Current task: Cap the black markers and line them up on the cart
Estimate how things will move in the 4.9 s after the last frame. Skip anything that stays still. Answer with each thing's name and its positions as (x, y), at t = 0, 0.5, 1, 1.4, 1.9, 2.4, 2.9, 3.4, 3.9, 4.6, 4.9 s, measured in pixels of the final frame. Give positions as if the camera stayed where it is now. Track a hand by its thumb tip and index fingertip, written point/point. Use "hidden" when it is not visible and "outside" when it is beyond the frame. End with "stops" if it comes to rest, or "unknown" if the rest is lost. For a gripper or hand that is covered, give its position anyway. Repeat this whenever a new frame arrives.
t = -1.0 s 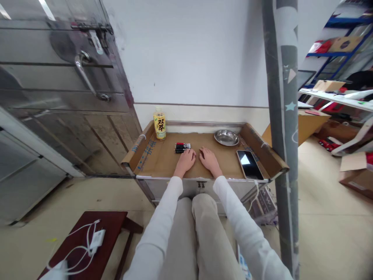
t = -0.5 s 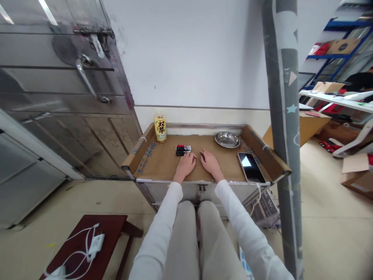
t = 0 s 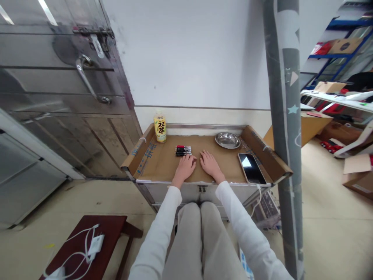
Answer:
black marker: (182, 155) (182, 155) (185, 153) (195, 155) (201, 145) (195, 145) (199, 150) (201, 150) (203, 153) (199, 148) (200, 147)
left hand: (195, 163)/(195, 160) (193, 163)/(194, 158) (182, 157)/(180, 155) (193, 154)/(192, 154) (198, 133)/(196, 130) (190, 137)/(191, 137) (194, 145)/(196, 146) (197, 154)/(197, 152) (198, 154)/(197, 154) (196, 149)/(195, 148) (195, 150)/(194, 147)
right hand: (201, 159)/(201, 152) (201, 161)/(201, 154) (200, 155)/(201, 155) (195, 148)/(196, 155) (205, 144)/(201, 147) (206, 149)/(205, 146) (199, 154)/(194, 154) (203, 150)/(199, 149) (203, 154)/(199, 151) (205, 149)/(205, 150) (205, 149)/(204, 148)

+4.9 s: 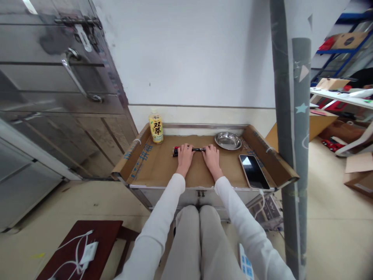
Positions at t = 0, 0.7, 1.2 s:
left hand: (194, 152)/(193, 149) (193, 152)/(193, 151) (184, 156)/(183, 154)

